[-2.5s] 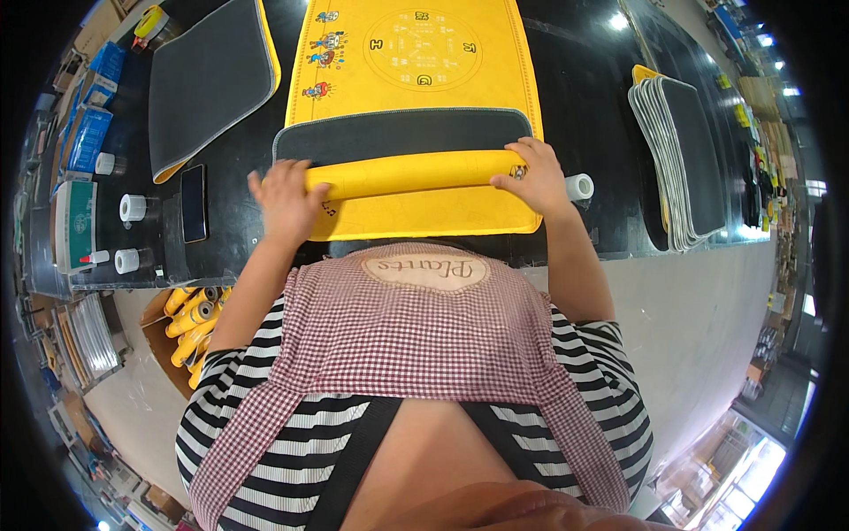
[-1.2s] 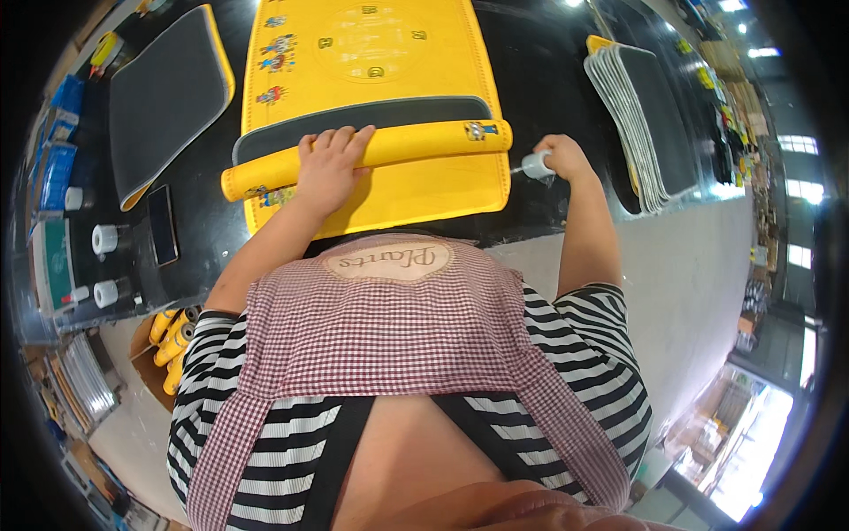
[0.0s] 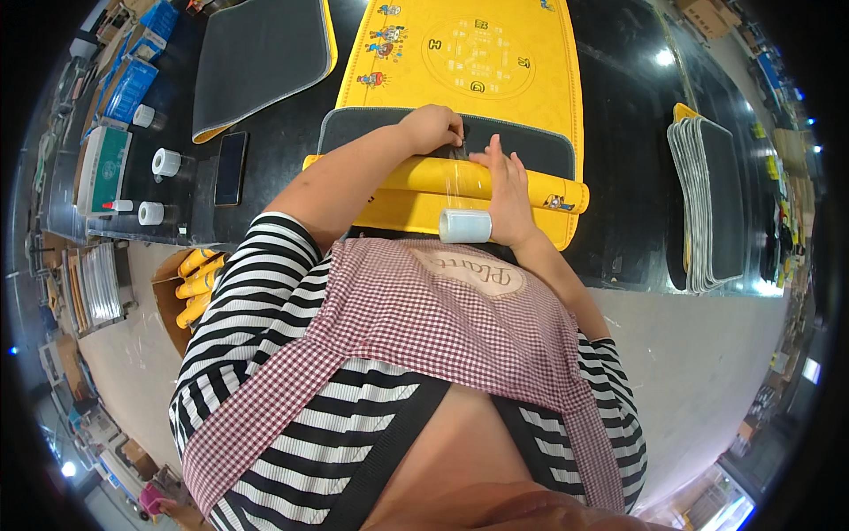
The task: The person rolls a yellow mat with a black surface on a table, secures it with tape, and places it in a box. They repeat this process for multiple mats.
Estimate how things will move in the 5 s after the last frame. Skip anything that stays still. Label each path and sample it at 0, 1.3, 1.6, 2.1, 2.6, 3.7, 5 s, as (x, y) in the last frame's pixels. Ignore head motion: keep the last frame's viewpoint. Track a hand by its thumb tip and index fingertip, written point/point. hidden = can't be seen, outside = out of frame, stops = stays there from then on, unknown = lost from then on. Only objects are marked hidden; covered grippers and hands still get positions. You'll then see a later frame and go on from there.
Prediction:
yellow mat with black backing: (448, 174) (444, 98) (451, 78) (446, 147) (447, 67) (443, 83) (191, 308)
roll of clear tape: (464, 226) (464, 85) (470, 51) (460, 181) (464, 61) (453, 109) (617, 217)
left hand: (457, 144)/(456, 134) (433, 123)/(441, 86) (432, 102)/(438, 68) (431, 157)/(434, 126) (437, 89)/(440, 60) (445, 110)/(439, 82) (282, 197)/(278, 195)
right hand: (455, 204)/(497, 136) (457, 91)/(456, 80) (464, 68)/(461, 57) (457, 175)/(454, 152) (460, 80)/(456, 59) (454, 115)/(449, 97) (633, 208)/(623, 222)

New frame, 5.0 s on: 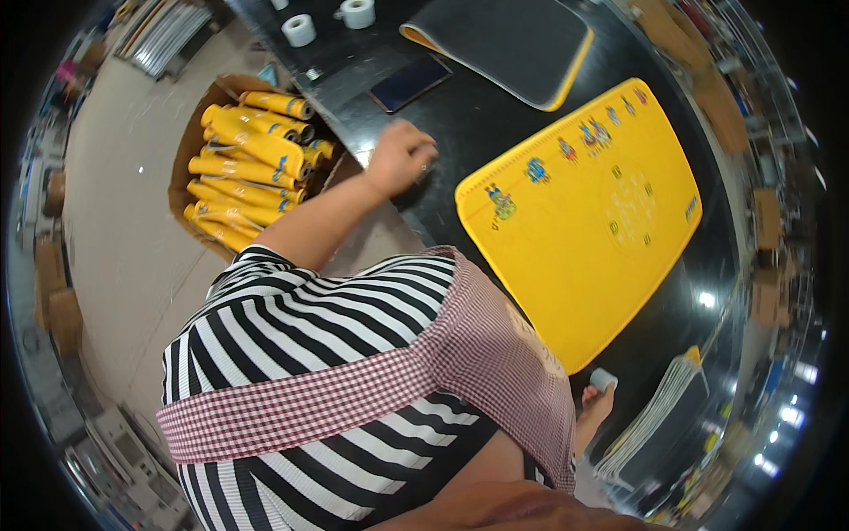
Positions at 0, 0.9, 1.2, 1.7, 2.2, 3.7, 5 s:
yellow mat with black backing: (597, 219) (567, 198) (596, 180) (638, 182) (585, 209) (568, 222) (592, 213)
left hand: (425, 148)/(422, 142) (535, 263)/(541, 245) (567, 279)/(571, 262) (596, 100)/(603, 103) (452, 204)/(458, 203) (498, 258)/(512, 256) (488, 207)/(482, 193)
right hand: (613, 383)/(597, 386) (578, 162)/(573, 151) (695, 86)/(689, 87) (675, 318)/(682, 301) (586, 349)/(594, 338) (546, 326)/(550, 313) (550, 304)/(555, 297)

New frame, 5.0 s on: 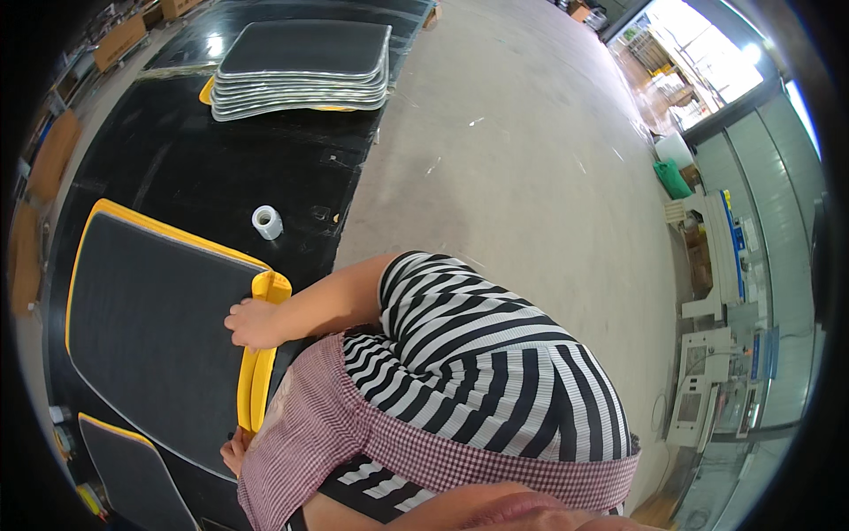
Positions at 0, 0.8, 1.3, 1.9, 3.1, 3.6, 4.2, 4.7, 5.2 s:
yellow mat with black backing: (172, 325) (181, 359) (176, 360) (174, 359) (169, 355) (196, 364) (185, 341) (186, 338) (171, 337)
left hand: (240, 434)/(237, 440) (247, 445)/(245, 455) (228, 439)/(224, 437) (196, 388)/(166, 391) (194, 383)/(176, 383) (201, 382)/(179, 373) (171, 434)/(169, 435) (171, 437)/(171, 437) (184, 392)/(161, 380)
right hand: (251, 347)/(244, 342) (263, 307)/(261, 295) (243, 290)/(239, 290) (210, 302)/(182, 284) (202, 313)/(184, 306) (233, 323)/(204, 322) (199, 282)/(198, 262) (212, 268)/(209, 252) (182, 331)/(166, 313)

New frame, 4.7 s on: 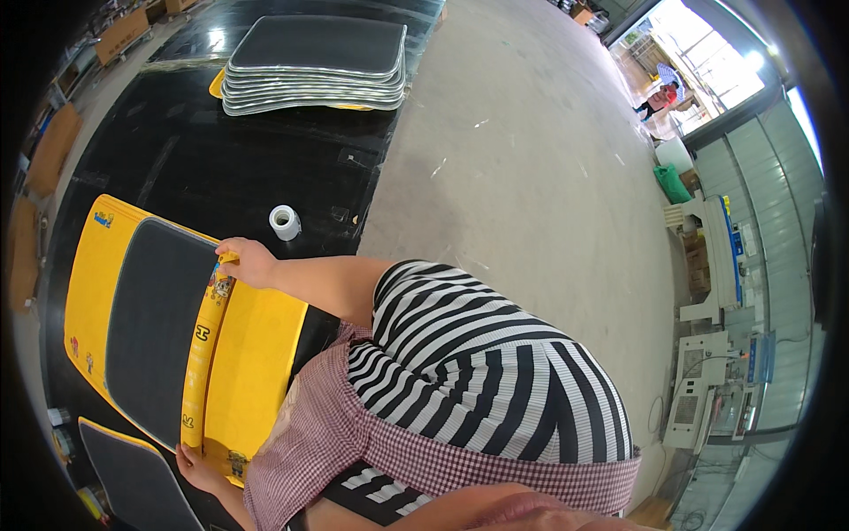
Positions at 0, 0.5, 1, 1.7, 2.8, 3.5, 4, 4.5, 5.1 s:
yellow mat with black backing: (195, 342) (179, 342) (149, 336) (214, 378) (226, 381) (218, 371) (208, 363) (212, 378) (212, 388)
roll of clear tape: (284, 222) (284, 222) (284, 222) (284, 222) (284, 222) (284, 222) (285, 229) (198, 328) (211, 382)
left hand: (179, 445)/(177, 444) (193, 399)/(169, 387) (161, 356)/(141, 356) (230, 392)/(196, 388) (242, 408)/(209, 401) (239, 386)/(200, 376) (226, 371)/(194, 358) (234, 376)/(198, 361) (201, 358)/(198, 356)
right hand: (224, 271)/(220, 254) (192, 337)/(174, 317) (168, 328)/(144, 312) (236, 345)/(210, 344) (260, 310)/(228, 304) (227, 283)/(211, 268) (291, 202)/(274, 200) (203, 313)/(199, 311) (215, 373)/(183, 349)

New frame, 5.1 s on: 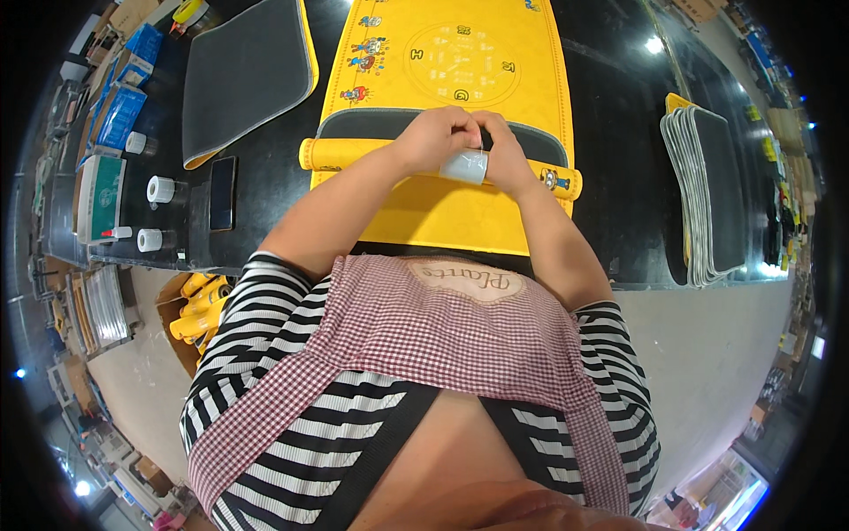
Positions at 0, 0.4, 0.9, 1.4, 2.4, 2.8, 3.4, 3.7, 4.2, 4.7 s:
yellow mat with black backing: (438, 157) (435, 174) (420, 149) (423, 94) (426, 100) (422, 58) (426, 89) (419, 62) (438, 74) (149, 314)
roll of clear tape: (464, 165) (452, 216) (446, 188) (449, 116) (458, 105) (457, 89) (456, 83) (451, 71) (563, 185) (612, 209)
left hand: (474, 144)/(473, 140) (428, 142)/(425, 130) (419, 180)/(427, 145) (428, 135)/(436, 96) (427, 142)/(435, 108) (434, 100)/(433, 67) (427, 144)/(434, 107) (434, 110)/(430, 75) (375, 97)/(377, 95) (169, 268)/(168, 258)
right hand: (457, 160)/(472, 119) (448, 200)/(475, 136) (449, 178)/(460, 124) (448, 119)/(448, 97) (454, 110)/(452, 98) (452, 97)/(448, 80) (455, 86)/(451, 80) (450, 78)/(444, 64) (566, 192)/(565, 181) (645, 201)/(654, 195)

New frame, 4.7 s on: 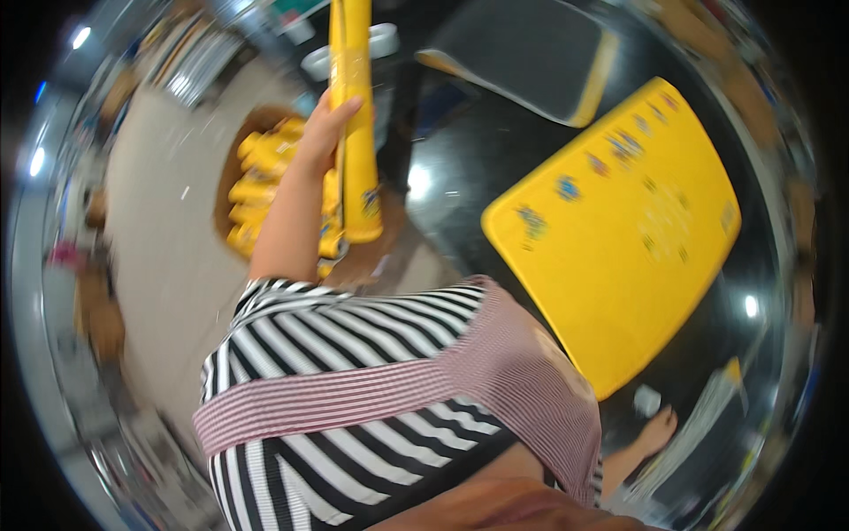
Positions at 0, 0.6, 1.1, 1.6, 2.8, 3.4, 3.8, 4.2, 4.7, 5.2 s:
yellow mat with black backing: (353, 106) (302, 158) (344, 159) stops
yellow mat with black backing: (630, 232) (630, 232) (633, 235) (652, 196) (706, 232) (730, 246) (617, 229) (688, 153) (698, 188) (634, 225)
left hand: (370, 96)/(367, 88) (319, 135)/(294, 142) (510, 212)/(505, 189) (575, 268)/(596, 267) (643, 235)/(634, 241) (640, 144)/(641, 152) (477, 204)/(478, 194) (662, 27)/(662, 28) (614, 107)/(619, 103) (529, 188)/(531, 172)
right hand: (663, 413)/(670, 414) (660, 378)/(667, 377) (613, 366)/(620, 360) (598, 241)/(596, 233) unknown

